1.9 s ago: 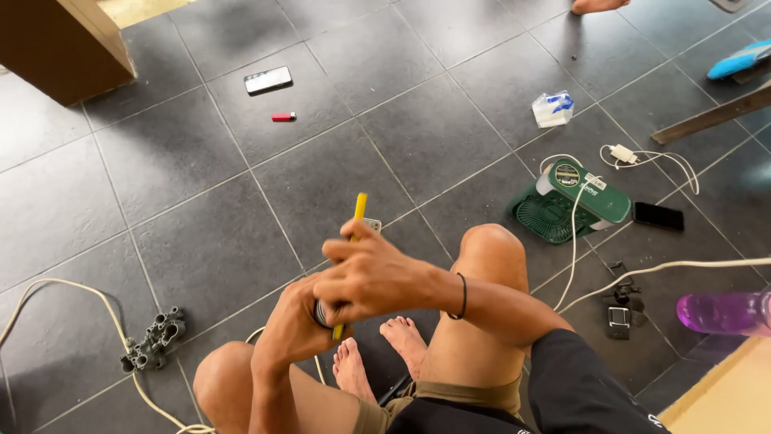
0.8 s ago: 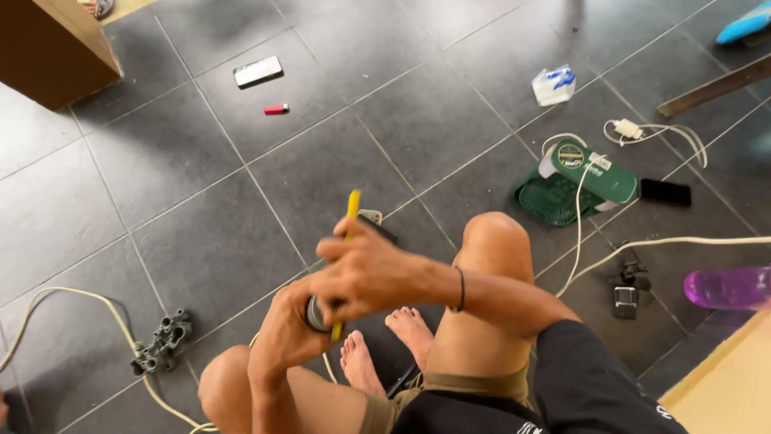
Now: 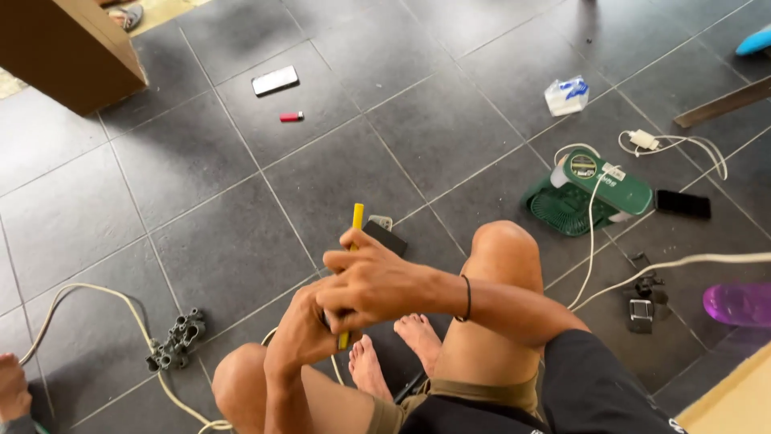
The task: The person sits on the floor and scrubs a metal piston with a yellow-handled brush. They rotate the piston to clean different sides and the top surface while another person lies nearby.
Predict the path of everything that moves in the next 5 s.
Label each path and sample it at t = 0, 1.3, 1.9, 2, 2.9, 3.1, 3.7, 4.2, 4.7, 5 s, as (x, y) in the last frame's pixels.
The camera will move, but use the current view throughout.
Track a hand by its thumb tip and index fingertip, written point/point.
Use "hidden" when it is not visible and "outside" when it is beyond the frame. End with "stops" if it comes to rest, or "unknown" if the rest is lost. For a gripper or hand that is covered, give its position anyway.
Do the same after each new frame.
metal piston: (325, 319) (339, 312) (343, 314) (353, 310) (341, 308) (341, 313) (342, 307) (345, 310) (334, 316) (346, 314)
yellow-handled brush: (353, 259) (360, 259) (350, 262) (365, 239) (360, 258) (362, 261) (357, 245) (358, 250) stops
left hand: (359, 321)/(357, 312) (367, 331)/(351, 300) (369, 332)/(347, 305) (371, 335)/(358, 295) (362, 330)/(352, 292) (362, 335)/(356, 297) (354, 332)/(347, 298) (360, 334)/(352, 298) (352, 341)/(342, 305) (358, 342)/(346, 312)
right hand: (320, 314)/(344, 311) (331, 307)/(359, 295) (320, 313)/(350, 291) (337, 266)/(367, 260) (335, 284)/(359, 280) (335, 291)/(362, 289) (331, 275)/(359, 269) (331, 281)/(359, 276) (325, 289)/(350, 282) (326, 284)/(353, 277)

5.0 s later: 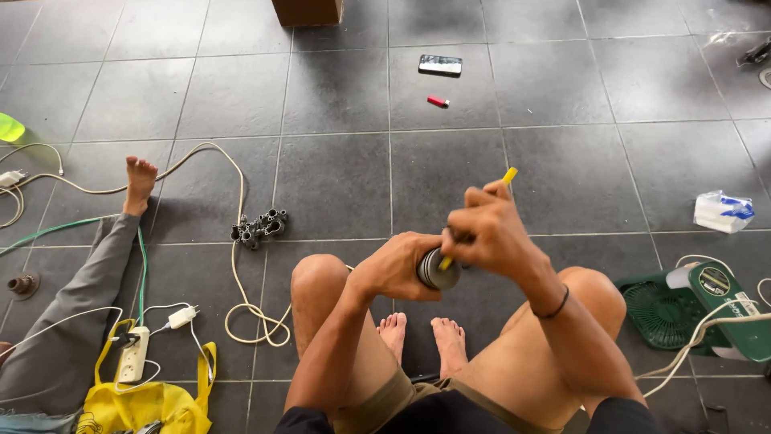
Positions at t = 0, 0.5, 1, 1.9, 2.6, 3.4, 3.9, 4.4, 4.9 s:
metal piston: (437, 269) (438, 270) (440, 268) (426, 267) (440, 236) (409, 228) (390, 233) (392, 217) (414, 189)
yellow-handled brush: (478, 219) (474, 217) (485, 215) (468, 235) (516, 194) (515, 223) (486, 217) (487, 206) (484, 178)
left hand: (435, 297)/(439, 268) (438, 299)/(441, 269) (441, 299)/(446, 268) (438, 297)/(441, 266) (447, 264)/(455, 216) (435, 245)/(402, 202) (419, 240)/(402, 214) (423, 235)/(407, 208) (439, 204)/(428, 192)
right hand: (440, 234)/(467, 240) (438, 234)/(464, 238) (446, 230)/(469, 235) (428, 251)/(454, 263) (481, 185)/(504, 201) (511, 229)/(507, 216) (486, 205)/(486, 220) (494, 181)/(497, 211) (485, 158)/(493, 185)

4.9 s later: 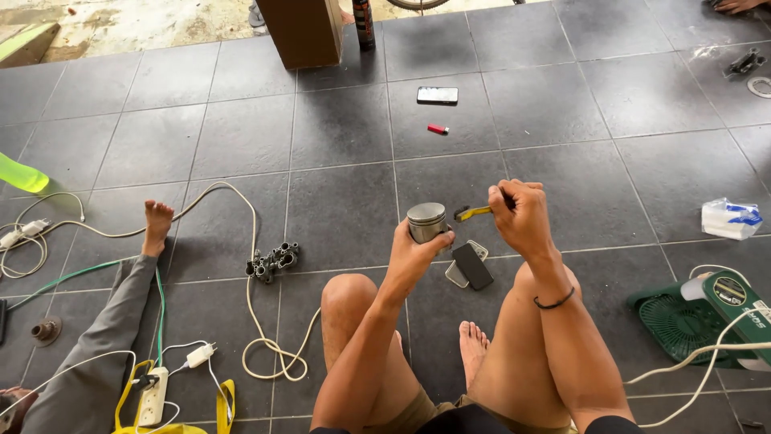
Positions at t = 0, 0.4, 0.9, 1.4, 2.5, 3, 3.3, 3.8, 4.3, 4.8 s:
metal piston: (428, 223) (427, 231) (436, 244) (422, 241) (416, 242) (411, 240) (413, 243) (414, 243) (419, 242) (432, 247)
yellow-handled brush: (494, 207) (509, 223) (507, 228) (457, 241) (460, 230) (458, 226) (460, 236) (460, 233) (471, 227) (468, 248)
left hand: (453, 236)/(441, 224) (456, 247)/(445, 232) (472, 266)/(458, 247) (451, 260)/(437, 242) (451, 261)/(438, 245) (447, 257)/(434, 242) (443, 261)/(425, 238) (453, 263)/(434, 243) (449, 254)/(437, 241) (461, 267)/(443, 245)
right hand: (493, 189)/(503, 214) (512, 199)/(523, 230) (515, 204)/(532, 233) (461, 213)/(482, 240) (460, 206)/(471, 227) (457, 203)/(469, 225) (459, 210)/(477, 232) (464, 209)/(480, 226) (482, 201)/(498, 224) (472, 223)/(486, 239)

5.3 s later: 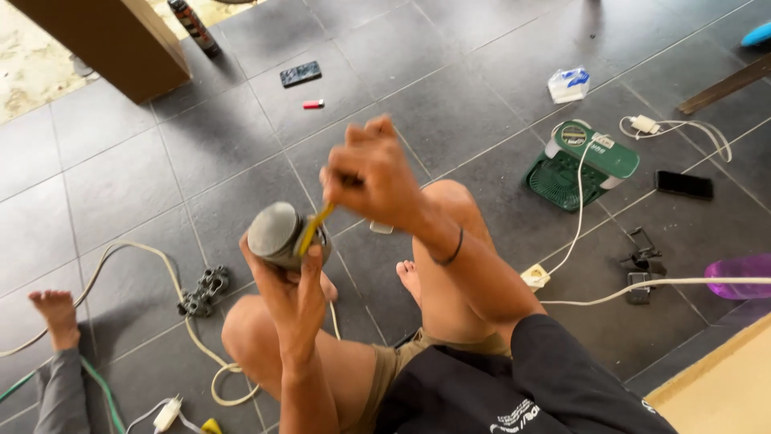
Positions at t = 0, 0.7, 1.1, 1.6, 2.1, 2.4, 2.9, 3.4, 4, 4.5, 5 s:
metal piston: (282, 236) (245, 176) (272, 128) (284, 148) (292, 149) (288, 154) (271, 152) (265, 156) (286, 151) (299, 151) (299, 154)
yellow-handled brush: (325, 211) (316, 145) (322, 96) (315, 126) (328, 128) (321, 143) (330, 113) (332, 115) (336, 119) (339, 125) (337, 145)
left hand: (327, 247)/(288, 226) (292, 176)/(236, 156) (305, 127)/(265, 112) (314, 145)/(282, 132) (315, 146)/(284, 135) (314, 150)/(278, 137) (291, 153)/(259, 142) (284, 159)/(254, 146) (310, 150)/(277, 137) (324, 152)/(288, 134) (326, 154)/(289, 137)
right hand: (316, 178)/(344, 187) (313, 104)/(342, 125) (320, 60)/(347, 81) (311, 95)/(332, 110) (326, 104)/(343, 116) (312, 109)/(340, 122) (329, 89)/(350, 102) unknown

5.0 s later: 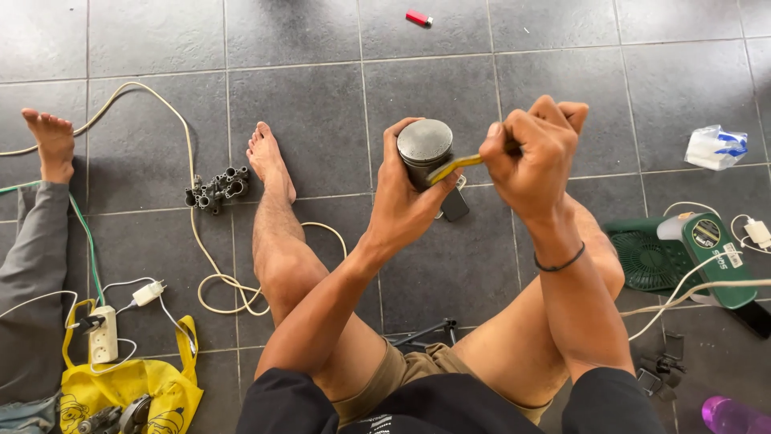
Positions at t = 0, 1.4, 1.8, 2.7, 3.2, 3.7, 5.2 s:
yellow-handled brush: (475, 159) (492, 142) (459, 170) (470, 167) (487, 152) (504, 144) (493, 140)
right hand: (496, 117)/(514, 150) (506, 110)/(522, 144) (483, 126)/(501, 159) (498, 123)/(510, 153) (518, 111)/(526, 144) (523, 109)/(531, 143) (515, 107)/(525, 139)

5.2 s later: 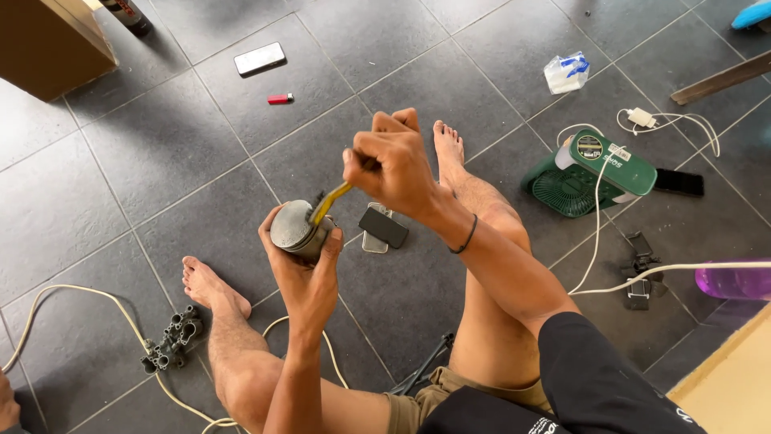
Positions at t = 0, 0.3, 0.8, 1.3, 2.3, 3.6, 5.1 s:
metal piston: (300, 231) (301, 230) (295, 226) (299, 229) (303, 227) (306, 229) (327, 225)
yellow-handled brush: (339, 192) (339, 194) (330, 216) (332, 223) (338, 209) (349, 192) (365, 194)
left hand: (337, 228)/(287, 206) (339, 230)/(289, 207) (338, 226)/(284, 203) (343, 230)/(294, 208) (341, 229)/(293, 205) (344, 232)/(295, 204) (365, 229)/(318, 200)
right hand: (337, 159)/(365, 176) (334, 165)/(363, 180) (328, 172)/(359, 188) (329, 178)/(365, 194) (329, 179)/(363, 194) (342, 164)/(374, 181) (364, 161)/(389, 179)

